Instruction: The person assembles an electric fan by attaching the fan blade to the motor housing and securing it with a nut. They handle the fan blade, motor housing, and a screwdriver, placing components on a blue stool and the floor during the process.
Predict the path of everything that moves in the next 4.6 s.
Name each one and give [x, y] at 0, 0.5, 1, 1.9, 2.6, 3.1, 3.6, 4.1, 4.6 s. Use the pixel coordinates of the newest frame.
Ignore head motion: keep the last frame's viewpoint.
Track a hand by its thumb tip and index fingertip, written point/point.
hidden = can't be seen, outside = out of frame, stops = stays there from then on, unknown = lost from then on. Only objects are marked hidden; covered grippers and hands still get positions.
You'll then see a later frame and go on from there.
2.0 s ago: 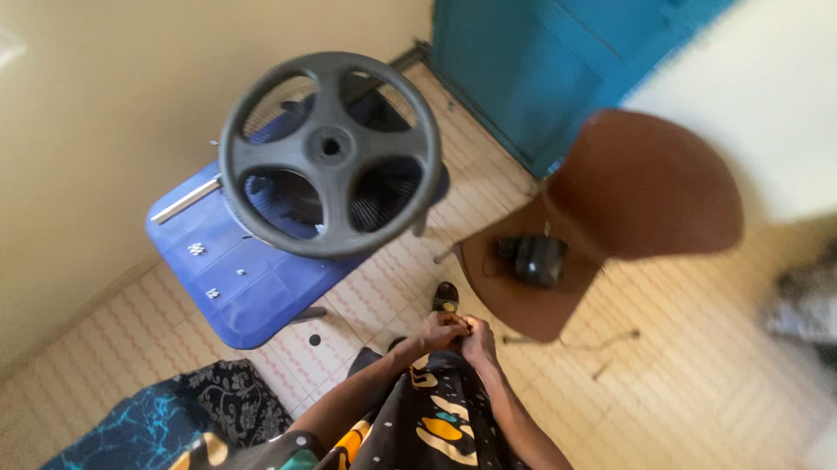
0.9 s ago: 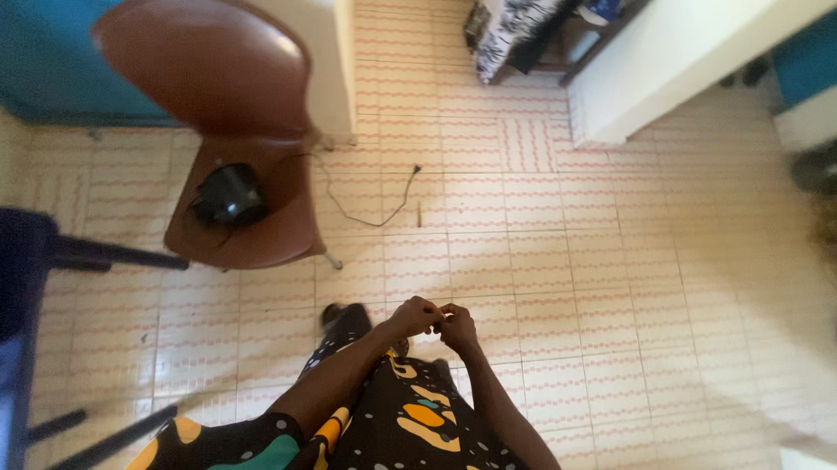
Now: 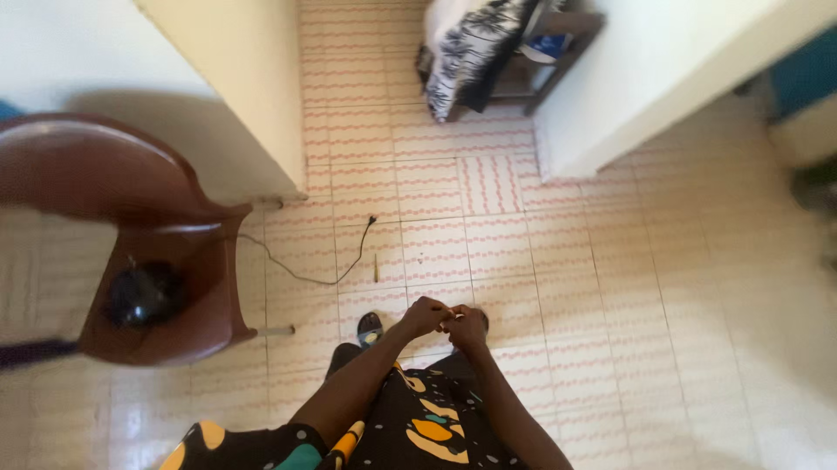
small metal nut: hidden hidden [434, 276] [434, 276] [434, 276] [417, 274] stops
left hand: [451, 315]/[452, 318] [478, 301]/[478, 303] [459, 302]/[458, 303] [397, 295]/[411, 290] [397, 275]/[406, 263] [395, 266]/[412, 252] [390, 268]/[410, 252] stops
right hand: [442, 321]/[447, 318] [475, 301]/[473, 301] [465, 296]/[464, 298] [431, 288]/[434, 282] [438, 292]/[441, 295] [417, 274]/[418, 277] [417, 274]/[420, 278] [441, 283]/[439, 279] [440, 279]/[439, 276]

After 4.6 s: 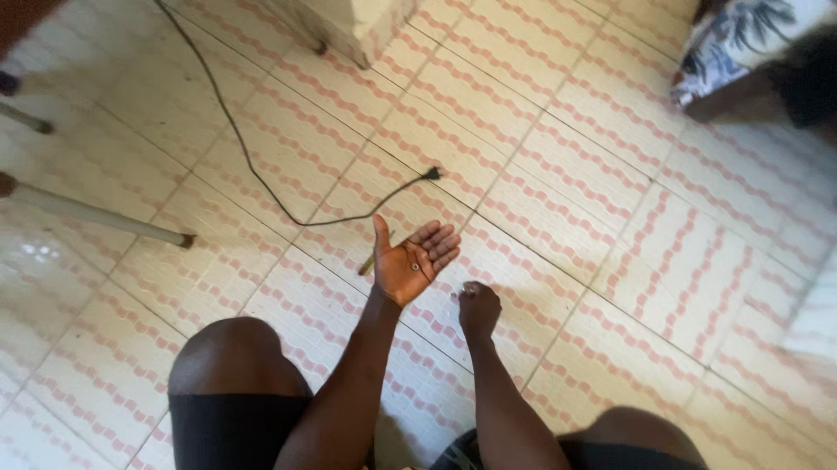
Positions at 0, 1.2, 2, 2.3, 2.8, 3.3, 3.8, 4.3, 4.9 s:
small metal nut: [461, 290] [461, 290] [451, 303] [454, 306] [433, 284] [423, 276] [425, 262] [435, 265] [433, 271]
small metal nut: hidden hidden [550, 364] [550, 364] [550, 364] [550, 364] [550, 364] [550, 364] [526, 318]
left hand: [373, 219]/[437, 225] [356, 224]/[425, 210] [380, 234]/[441, 232] [377, 234]/[440, 233] [381, 219]/[447, 217] [379, 217]/[455, 218] [382, 206]/[462, 211] [392, 207]/[470, 215] [393, 214]/[467, 224]
right hand: [465, 292]/[467, 285] [453, 255]/[452, 258] [450, 304]/[452, 303] [450, 306]/[451, 308] [437, 281]/[434, 279] [418, 278]/[421, 276] [526, 324]/[530, 328] [535, 346]/[547, 345] [536, 354]/[531, 355]

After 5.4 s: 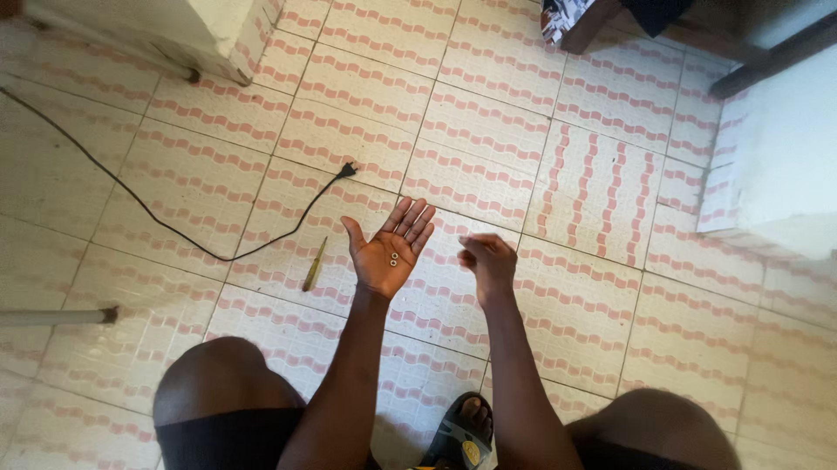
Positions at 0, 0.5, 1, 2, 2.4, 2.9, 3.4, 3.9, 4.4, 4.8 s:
small metal nut: [463, 243] [392, 261] [353, 325] hidden hidden hidden hidden hidden hidden hidden
left hand: [339, 217]/[410, 197] [333, 215]/[406, 188] [315, 217]/[400, 178] unknown
right hand: [463, 242]/[470, 243] [407, 252]/[415, 251] [403, 265]/[405, 255] [659, 113]/[566, 55] outside unknown

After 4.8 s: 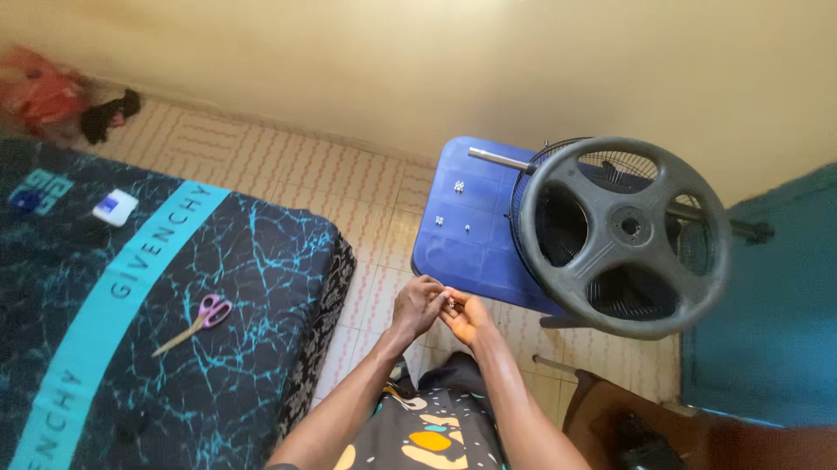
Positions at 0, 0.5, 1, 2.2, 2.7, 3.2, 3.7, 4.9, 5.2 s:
left hand: [445, 294]/[443, 292] [454, 219]/[454, 220] [456, 199]/[455, 198] [454, 200]/[455, 195] [456, 196]/[456, 192] [450, 199]/[451, 196] [450, 206]/[451, 202] stops
right hand: [452, 293]/[442, 288] [459, 231]/[454, 234] [458, 216]/[453, 219] [464, 217]/[465, 218] [464, 213]/[464, 214] [474, 219]/[472, 214] [463, 215]/[466, 214] [459, 219]/[460, 222] [458, 213]/[459, 219]

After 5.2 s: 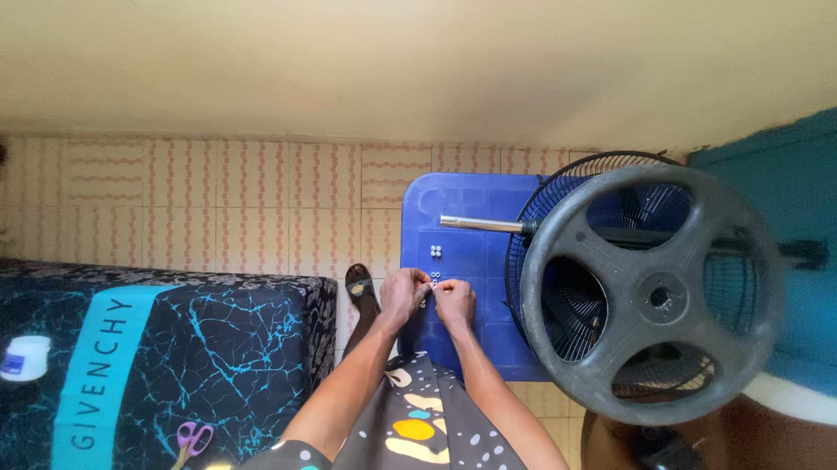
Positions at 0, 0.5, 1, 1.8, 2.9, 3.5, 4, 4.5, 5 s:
small silver fastener: hidden hidden hidden [454, 302] [442, 289] [437, 289] [428, 296] stops
left hand: [429, 285]/[425, 279] [430, 284]/[425, 280] [431, 285]/[426, 279] [404, 298]/[400, 296] [418, 312]/[412, 291] [418, 313]/[412, 293] [390, 326]/[387, 307] [387, 348]/[385, 336] [378, 391]/[377, 377]
right hand: [436, 285]/[438, 290] [436, 285]/[438, 287] [437, 285]/[439, 287] [464, 310]/[470, 304] [436, 290]/[438, 287] [436, 291]/[438, 288] [446, 314]/[453, 315] [459, 356]/[459, 360] [428, 414]/[428, 413]

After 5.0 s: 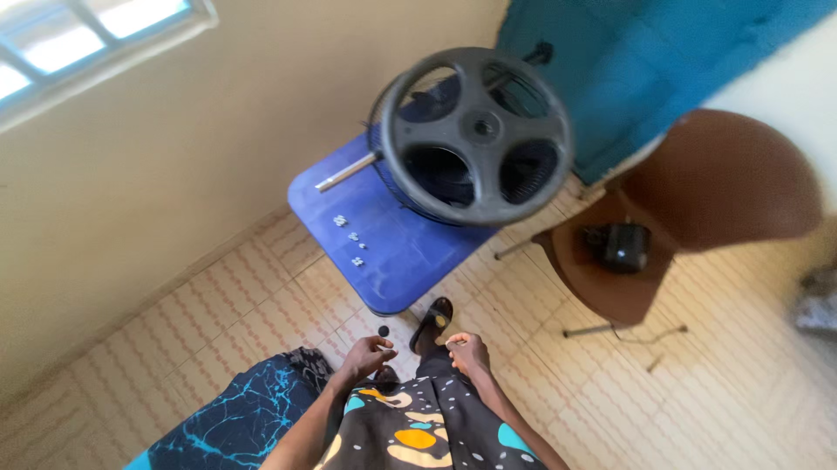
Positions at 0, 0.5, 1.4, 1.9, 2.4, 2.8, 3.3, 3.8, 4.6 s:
round grey fan base: [481, 131] [481, 131] [481, 131] [492, 135] [480, 133] [490, 125] [594, 150] [773, 216] outside
left hand: [397, 351]/[392, 347] [455, 347]/[448, 343] [449, 255]/[459, 261] [416, 187]/[386, 197] [407, 185]/[395, 193] [410, 172]/[401, 178] [515, 158]/[500, 144] [775, 304]/[730, 281] [761, 272]/[739, 286]
right hand: [448, 342]/[449, 343] [496, 359]/[497, 361] [540, 300]/[539, 303] [547, 202]/[541, 213] [519, 207]/[537, 211] [531, 205]/[555, 206] [618, 258]/[588, 250] [707, 289]/[673, 257] [832, 377]/outside

